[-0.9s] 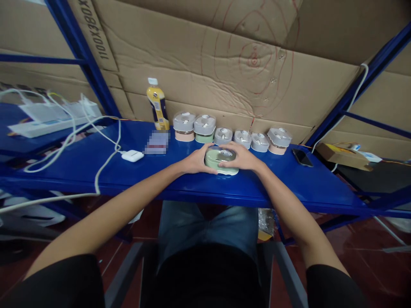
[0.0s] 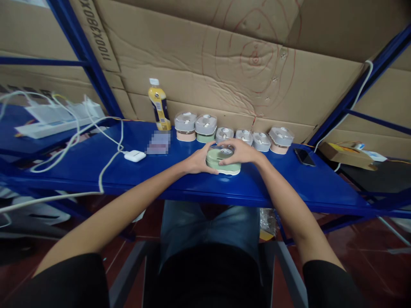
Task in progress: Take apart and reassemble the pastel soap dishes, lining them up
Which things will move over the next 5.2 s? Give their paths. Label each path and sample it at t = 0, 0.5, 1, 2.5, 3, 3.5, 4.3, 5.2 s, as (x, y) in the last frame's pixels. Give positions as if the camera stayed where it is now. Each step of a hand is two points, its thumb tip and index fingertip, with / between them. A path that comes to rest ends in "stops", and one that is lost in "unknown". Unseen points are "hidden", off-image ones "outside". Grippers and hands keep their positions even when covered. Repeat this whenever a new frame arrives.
green soap dish with clear lid: (223, 160) (223, 161) (249, 132) (264, 134) stops
grey soap dish body: (224, 136) (224, 136) (224, 136) (220, 161) (222, 159) (207, 148) (223, 161) (222, 162)
clear soap dish lid: (225, 133) (225, 133) (225, 133) (219, 155) (245, 147) (247, 156) (226, 156) (222, 157)
white soap dish base: hidden (224, 144) (224, 144) (224, 169) (225, 167) (225, 167) (226, 170) (222, 169)
left hand: (220, 175)/(218, 142) (218, 177)/(220, 145) (219, 166)/(216, 145) (217, 174)/(217, 141) (219, 168)/(221, 161) (206, 156)/(202, 151) (220, 175)/(220, 145) (218, 172)/(216, 144)
right hand: (220, 165)/(214, 148) (220, 171)/(217, 149) (244, 142)/(254, 124) (214, 167)/(216, 147) (238, 155)/(241, 144) (244, 166)/(244, 150) (227, 168)/(223, 146) (224, 173)/(220, 148)

